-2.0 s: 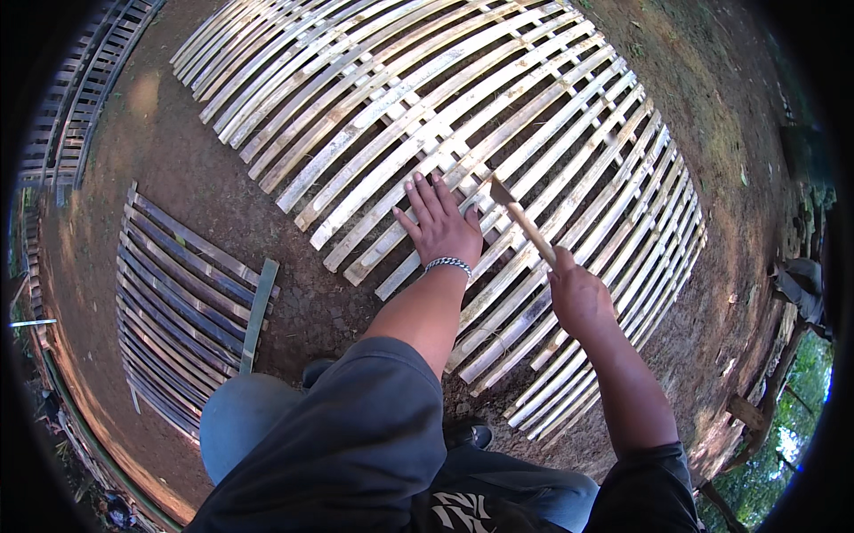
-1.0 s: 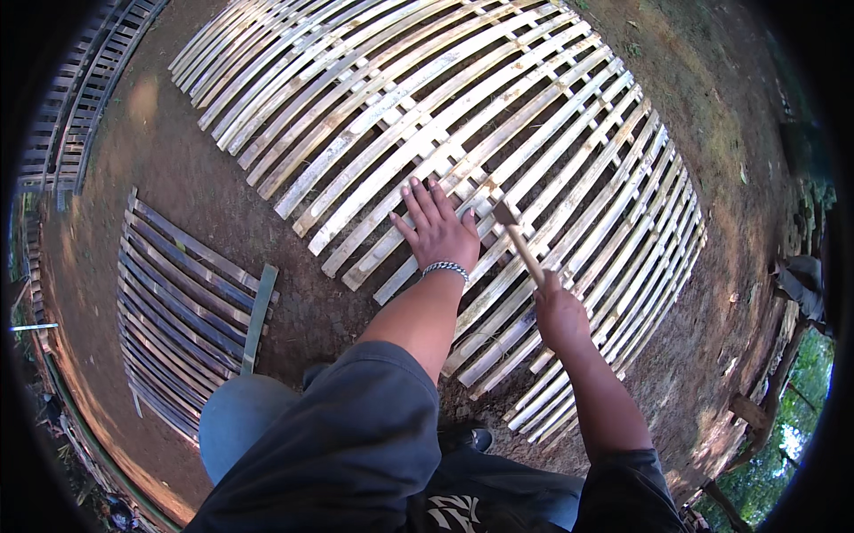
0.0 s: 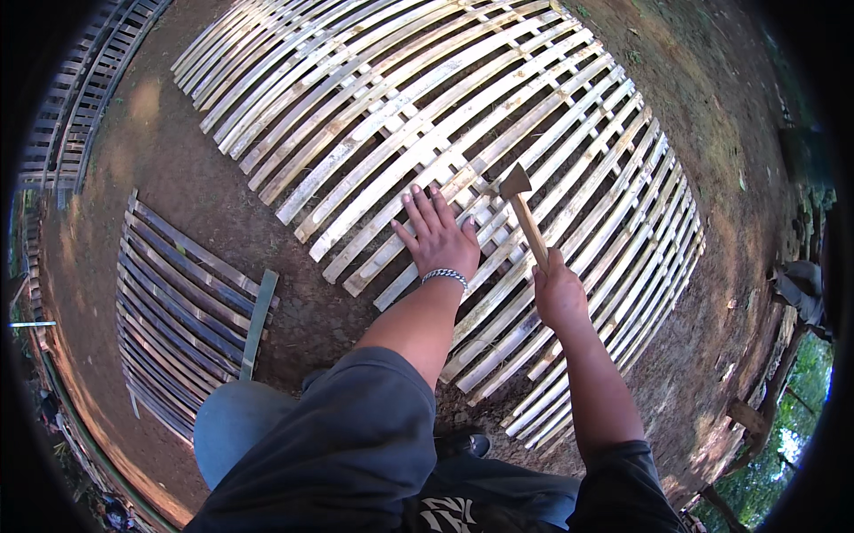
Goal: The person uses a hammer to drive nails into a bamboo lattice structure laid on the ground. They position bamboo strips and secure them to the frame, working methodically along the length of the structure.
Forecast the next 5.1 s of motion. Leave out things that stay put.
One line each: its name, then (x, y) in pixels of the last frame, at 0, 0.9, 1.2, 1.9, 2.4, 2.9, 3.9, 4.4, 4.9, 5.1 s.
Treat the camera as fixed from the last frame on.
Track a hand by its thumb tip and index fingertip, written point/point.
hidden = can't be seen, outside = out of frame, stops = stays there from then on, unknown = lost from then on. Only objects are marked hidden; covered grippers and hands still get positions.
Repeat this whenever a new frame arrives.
wooden-handled hatchet: (526, 219) (551, 194) (573, 174) (545, 182) (541, 165) (518, 222) (503, 223) (517, 192) (513, 220) (511, 229)
right hand: (539, 268)/(550, 254) (539, 247)/(554, 239) (547, 232)/(559, 226) (553, 230)/(564, 226) (548, 230)/(561, 231) (538, 256)/(552, 252) (538, 254)/(545, 237) (537, 257)/(547, 238) (533, 272)/(545, 260) (535, 277)/(547, 265)

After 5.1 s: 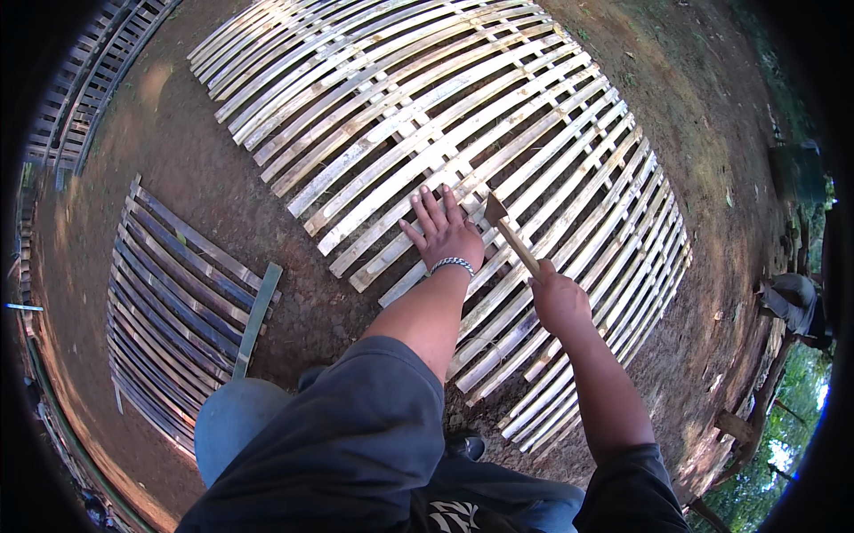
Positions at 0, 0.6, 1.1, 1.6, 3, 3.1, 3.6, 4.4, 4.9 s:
wooden-handled hatchet: (511, 235) (518, 234) (515, 185) (555, 176) (502, 208) (505, 187) (476, 172) (496, 204) (517, 214)
left hand: (468, 220)/(442, 187) (436, 179)/(413, 148) unknown
right hand: (533, 280)/(544, 269) (539, 281)/(547, 264) (526, 235)/(536, 214) (529, 221)/(537, 215) (522, 256)/(532, 243) (523, 243)/(534, 227) (530, 225)/(526, 204) (528, 249)/(537, 236) (512, 262)/(524, 259)

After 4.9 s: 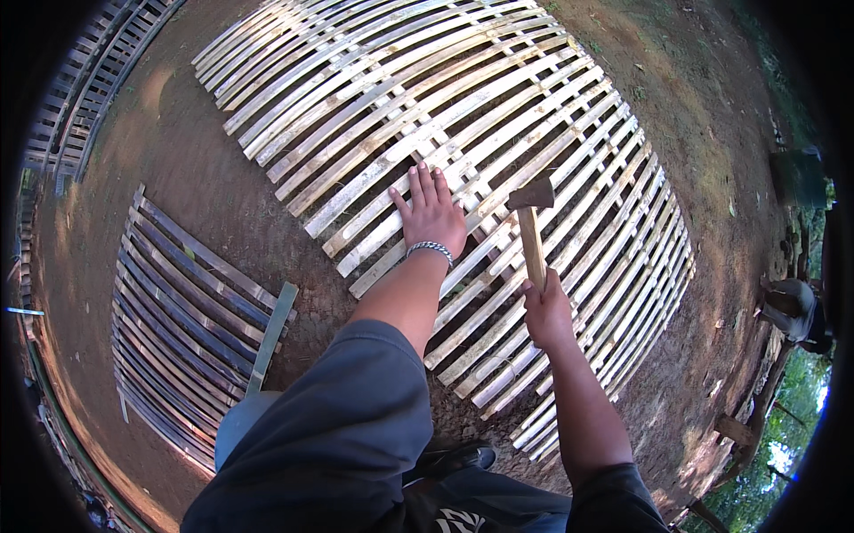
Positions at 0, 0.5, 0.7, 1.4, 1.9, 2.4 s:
wooden-handled hatchet: (531, 236) (556, 235) (532, 186) (501, 185) (566, 178) (511, 203)
left hand: (456, 201)/(434, 169) (443, 186)/(409, 167) (422, 178)/(385, 169) stops
right hand: (527, 284)/(537, 280) (536, 288)/(547, 274) (529, 244)/(546, 224) (513, 234)/(524, 219) (532, 228)/(539, 227) (528, 247)/(538, 236)

